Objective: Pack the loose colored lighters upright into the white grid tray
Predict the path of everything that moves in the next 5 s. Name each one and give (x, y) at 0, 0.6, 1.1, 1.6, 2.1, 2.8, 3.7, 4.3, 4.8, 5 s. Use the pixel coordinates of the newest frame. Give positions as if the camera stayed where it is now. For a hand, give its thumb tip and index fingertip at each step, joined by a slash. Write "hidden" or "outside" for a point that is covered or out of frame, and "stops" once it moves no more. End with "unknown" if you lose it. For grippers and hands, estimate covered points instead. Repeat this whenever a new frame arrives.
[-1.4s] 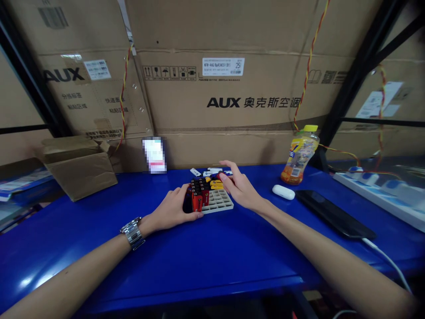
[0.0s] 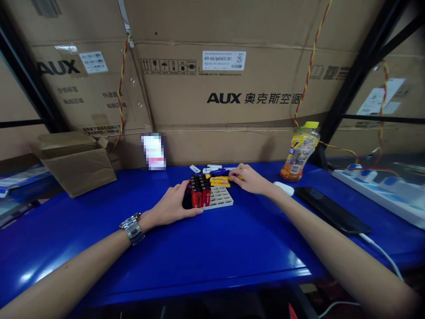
yellow lighter: (222, 180) (222, 180) (230, 184) (228, 176) (233, 172) (232, 174) (235, 171) (218, 182) (212, 184) (212, 184)
right hand: (231, 178)/(228, 179) (229, 186)/(227, 186) (231, 189)/(234, 186) (224, 180)/(220, 168) (225, 171)/(222, 163) (224, 173)/(220, 164) (228, 169)/(226, 163) (213, 176)/(211, 177) (210, 179)/(206, 178) (217, 173)/(210, 170)

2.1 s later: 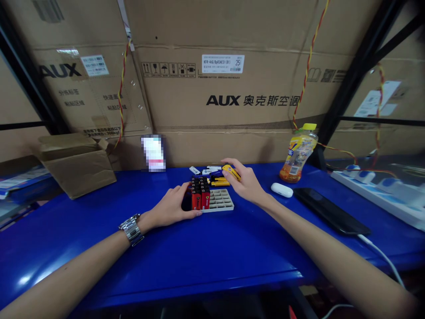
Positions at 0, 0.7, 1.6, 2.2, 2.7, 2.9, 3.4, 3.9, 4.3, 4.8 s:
yellow lighter: (232, 173) (231, 175) (234, 172) (218, 183) (211, 186) stops
yellow lighter: hidden hidden hidden hidden hidden hidden (221, 182) (226, 167) (234, 168) (241, 166)
right hand: (224, 172)/(221, 164) (224, 174)/(220, 166) (227, 170)/(226, 165) (212, 178)/(210, 178) (210, 180)/(206, 179) (217, 174)/(210, 171) (222, 185)/(222, 183) (226, 167)/(226, 165) (228, 164)/(229, 168) (229, 165)/(239, 173)

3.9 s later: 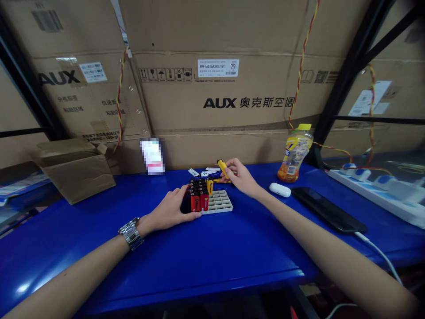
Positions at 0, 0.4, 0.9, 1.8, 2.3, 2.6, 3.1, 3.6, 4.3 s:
yellow lighter: (224, 168) (232, 169) (239, 167) (215, 190) (211, 188) stops
right hand: (223, 168)/(224, 167) (226, 166)/(227, 169) (227, 167)/(236, 174) (213, 181)/(216, 182) (212, 182)/(212, 179) (214, 179)/(210, 174) (215, 183)/(209, 177) (218, 173)/(210, 173) (222, 185)/(221, 184)

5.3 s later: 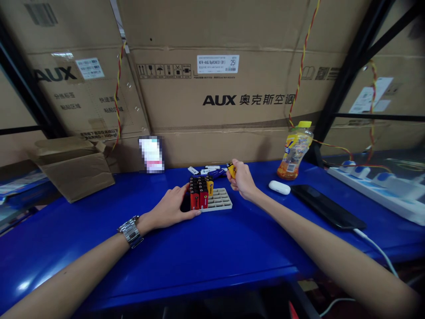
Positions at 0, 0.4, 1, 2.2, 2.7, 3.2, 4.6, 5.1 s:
white grid tray: (214, 201) (214, 201) (214, 202) (214, 201) (214, 201) (214, 201) (216, 222) (217, 225)
red lighter: (204, 199) (204, 199) (204, 199) (204, 199) (204, 199) (204, 199) (200, 216) (200, 218)
yellow lighter: (232, 171) (220, 180) (211, 190) (212, 189) (212, 189) (211, 189) hidden hidden
yellow lighter: hidden hidden hidden (228, 167) (235, 173) (222, 167) (211, 214) (212, 216)
yellow lighter: hidden hidden hidden hidden hidden hidden (197, 183) (211, 182)
left hand: (201, 211)/(196, 187) (201, 211)/(196, 185) (201, 212)/(195, 184) (201, 212)/(195, 186) (201, 211)/(194, 185) (200, 212)/(195, 185) (195, 232)/(199, 197) (195, 232)/(200, 198)
right hand: (232, 159)/(229, 174) (214, 175)/(215, 173) (219, 174)/(216, 172) (225, 164)/(227, 170) (231, 161)/(235, 175) (218, 168)/(219, 172) (206, 180)/(199, 178) (210, 184)/(210, 183)

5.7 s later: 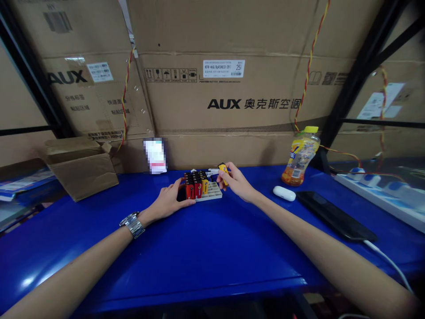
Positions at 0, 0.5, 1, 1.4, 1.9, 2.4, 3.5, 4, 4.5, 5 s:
yellow lighter: (224, 173) (228, 178) (218, 182) (206, 185) (204, 188) (204, 188) (205, 188) (204, 189) (204, 190) (206, 195)
dark blue lighter: hidden hidden hidden hidden (217, 179) (217, 179) (231, 176) (231, 176) (219, 177) (213, 184)
right hand: (218, 171)/(222, 173) (228, 161)/(225, 180) (217, 167)/(215, 183) (205, 178)/(206, 178) (223, 172)/(217, 171) (224, 184)/(224, 182) (224, 172)/(226, 178) (232, 164)/(229, 178) (217, 169)/(221, 175) (213, 178)/(214, 182)

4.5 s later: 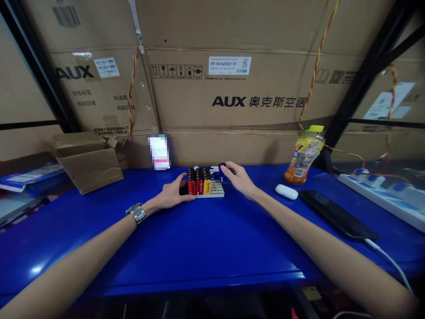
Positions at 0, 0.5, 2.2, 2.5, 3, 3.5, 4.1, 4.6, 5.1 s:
dark blue lighter: (222, 174) (216, 181) (216, 178) (216, 178) hidden hidden hidden hidden hidden
dark blue lighter: hidden hidden (240, 168) (234, 170) (218, 180) (217, 181) (216, 182) (217, 182) (215, 178)
dark blue lighter: hidden hidden hidden hidden hidden hidden hidden (230, 180) (236, 169)
right hand: (221, 166)/(224, 172) (217, 175)/(217, 179) (239, 158)/(238, 170) (231, 160)/(230, 167) (219, 177)/(218, 173) (221, 176)/(222, 172) (224, 177)/(219, 171) (228, 184)/(224, 177) (232, 159)/(234, 172)

